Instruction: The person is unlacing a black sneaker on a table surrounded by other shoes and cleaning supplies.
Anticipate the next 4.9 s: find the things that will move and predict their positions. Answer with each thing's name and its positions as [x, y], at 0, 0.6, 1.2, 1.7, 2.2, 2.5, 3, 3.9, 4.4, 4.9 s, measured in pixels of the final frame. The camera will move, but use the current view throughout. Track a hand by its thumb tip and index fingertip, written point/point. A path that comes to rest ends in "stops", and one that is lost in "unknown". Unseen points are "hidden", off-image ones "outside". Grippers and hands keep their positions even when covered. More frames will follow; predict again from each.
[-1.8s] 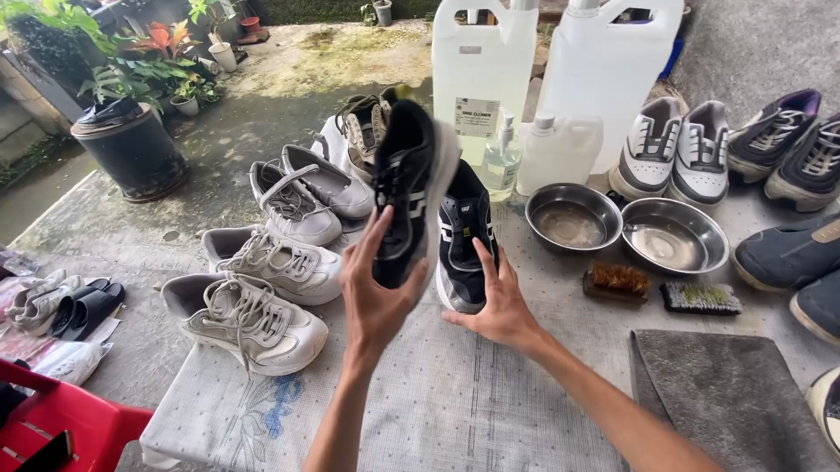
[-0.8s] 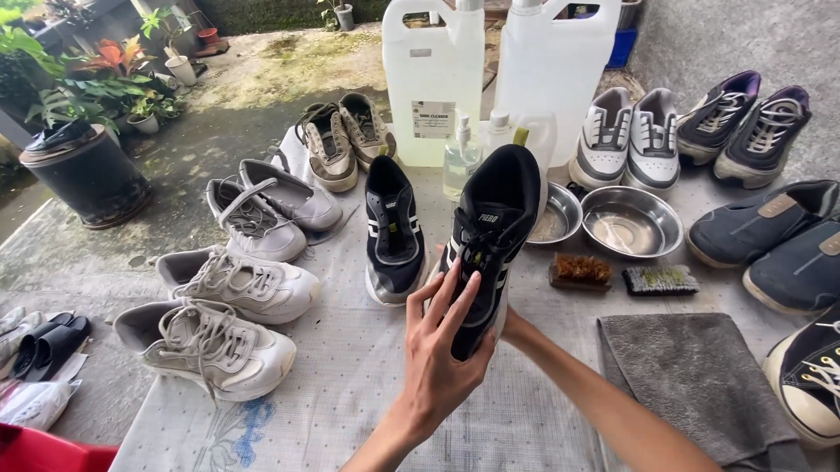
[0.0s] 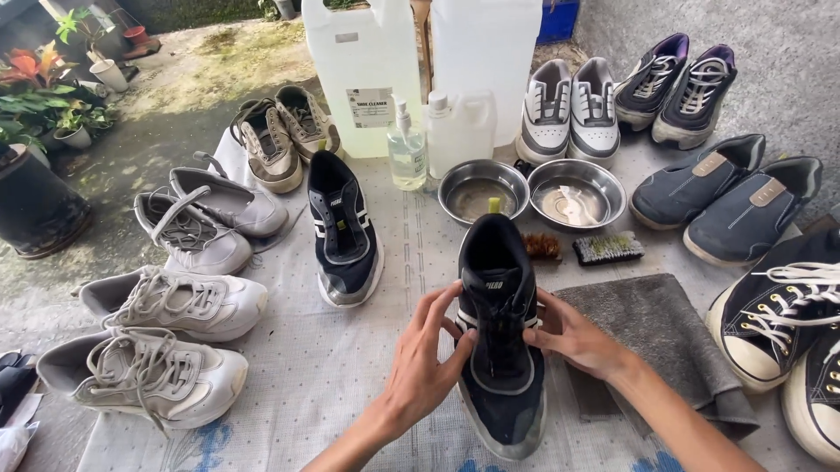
black shoelace: [500, 328] [492, 332] [493, 313] [499, 301] [507, 299] [502, 298] [508, 305] [501, 301] stops
left hand: [474, 334]/[461, 283] [464, 316]/[462, 311] [485, 277]/[477, 274] [497, 273]/[486, 270] [507, 299]/[475, 252] [483, 294]/[482, 247] [499, 306]/[519, 299] [481, 294]/[500, 288] [482, 268]/[486, 246] [493, 302]/[492, 273]
right hand: [524, 335]/[504, 287] [520, 347]/[521, 283] [494, 331]/[504, 297] [507, 299]/[507, 298] [517, 296]/[516, 302] [511, 302]/[512, 301] [504, 316]/[525, 285] [504, 308]/[504, 297] [508, 307]/[507, 283] [512, 306]/[510, 275]

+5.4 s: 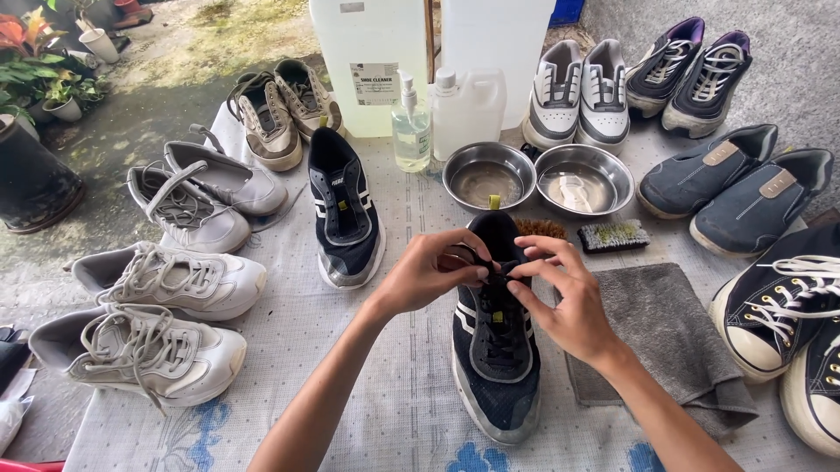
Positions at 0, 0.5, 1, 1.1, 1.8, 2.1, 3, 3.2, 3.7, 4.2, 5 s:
black shoelace: [497, 277] [503, 275] [505, 278] [503, 276] [511, 291] [512, 293] stops
left hand: [490, 275]/[489, 258] [479, 266]/[485, 248] [480, 271]/[481, 248] [487, 279]/[475, 247] [503, 300]/[481, 265] [505, 298]/[483, 292] [503, 306]/[501, 300] [501, 307]/[499, 303] [496, 300]/[500, 298] [496, 299]/[498, 294] [501, 301]/[504, 307]
right hand: [509, 283]/[509, 275] [526, 277]/[533, 286] [526, 278]/[534, 279] [521, 286]/[517, 273] [519, 297]/[515, 296] [521, 292]/[520, 292] [516, 296]/[518, 301] [516, 300]/[515, 302] [513, 297]/[512, 301] [510, 299]/[512, 302] [517, 306]/[522, 306]

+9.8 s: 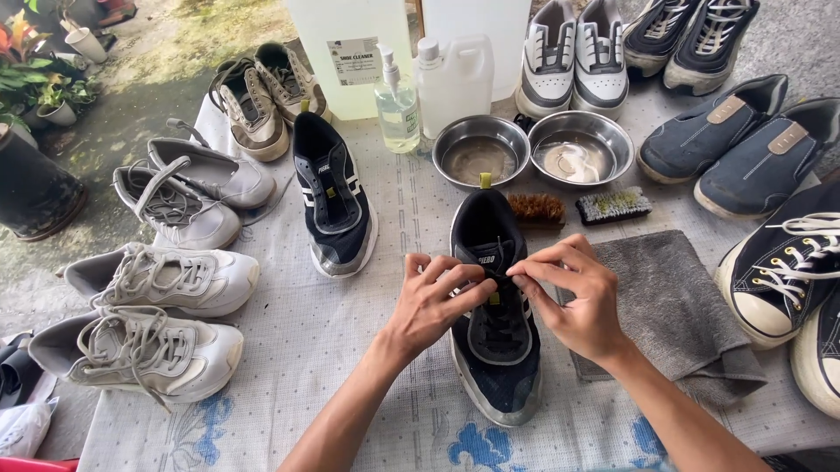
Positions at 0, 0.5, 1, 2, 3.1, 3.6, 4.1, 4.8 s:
left hand: [481, 281]/[493, 287] [486, 278]/[477, 277] [493, 290]/[495, 274] [487, 289]/[470, 303] [505, 293]/[509, 277] [501, 288]/[504, 282] [495, 284]/[495, 280] [495, 283]/[494, 274]
right hand: [515, 274]/[512, 276] [526, 274]/[523, 272] [528, 277]/[524, 276] [529, 272]/[504, 265] [513, 286]/[520, 290] [519, 282]/[523, 287] [601, 241]/[602, 249] [614, 216]/[624, 220]

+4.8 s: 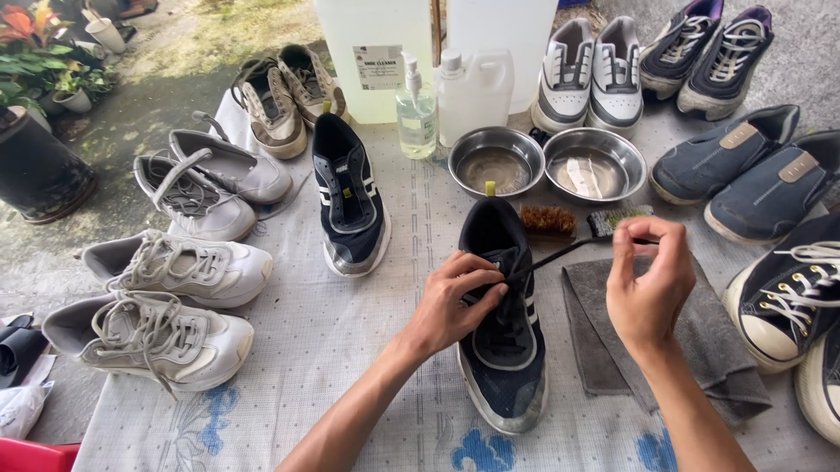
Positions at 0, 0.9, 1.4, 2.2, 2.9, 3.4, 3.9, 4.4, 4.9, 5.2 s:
black shoelace: [525, 274] [523, 288] [516, 277] [508, 286] [499, 278] [507, 284] [510, 287] [497, 283] [480, 277] [472, 276]
left hand: [506, 288]/[505, 279] [517, 296]/[522, 286] [498, 275]/[503, 270] [498, 282]/[507, 249] [452, 243]/[465, 242] [487, 285]/[495, 261] [508, 299]/[500, 292] [483, 276]/[477, 296] [428, 250]/[431, 261] [366, 233]/[381, 236]
right hand: [625, 227]/[635, 231] [538, 284]/[534, 280] [545, 268]/[543, 264] [517, 286]/[519, 279] [524, 283]/[530, 287] [522, 283]/[523, 286] [521, 287]/[520, 290] [513, 292]/[513, 270] [517, 289]/[517, 284] [520, 286]/[520, 284]

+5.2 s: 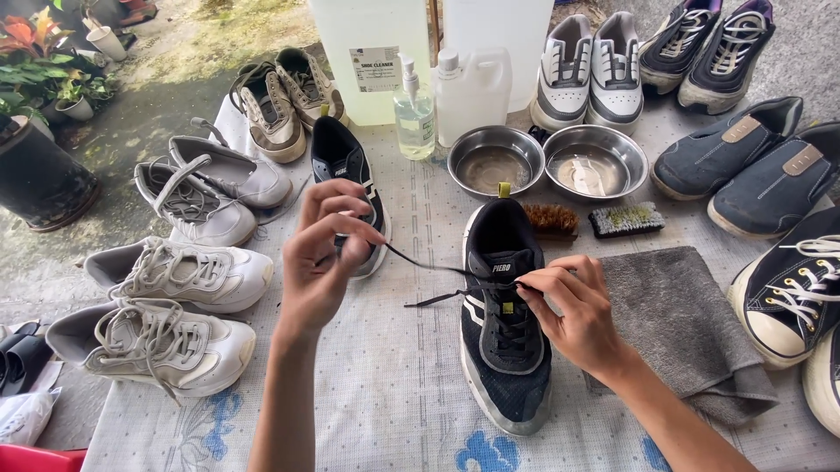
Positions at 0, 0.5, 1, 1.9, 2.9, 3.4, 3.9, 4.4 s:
black sneaker with white stripes: [507, 316] [502, 317] [501, 316] [480, 300] [505, 313] [499, 319] stops
black shoelace: [472, 278] [500, 310] [512, 306] [493, 275] [508, 284] [506, 283] [491, 295] [490, 303]
left hand: [364, 237]/[379, 239] [462, 269]/[486, 253] [481, 279]/[483, 275] [458, 265]/[464, 258] [489, 291]/[495, 281] [485, 317]/[496, 299] [470, 314]/[483, 274] [474, 304]/[487, 269]
right hand: [521, 287]/[521, 285] [540, 310]/[544, 316] [534, 293]/[543, 292] [600, 226]/[640, 211] [533, 276]/[523, 275] [526, 261]/[524, 276] [484, 305]/[493, 303] [485, 321]/[493, 306]

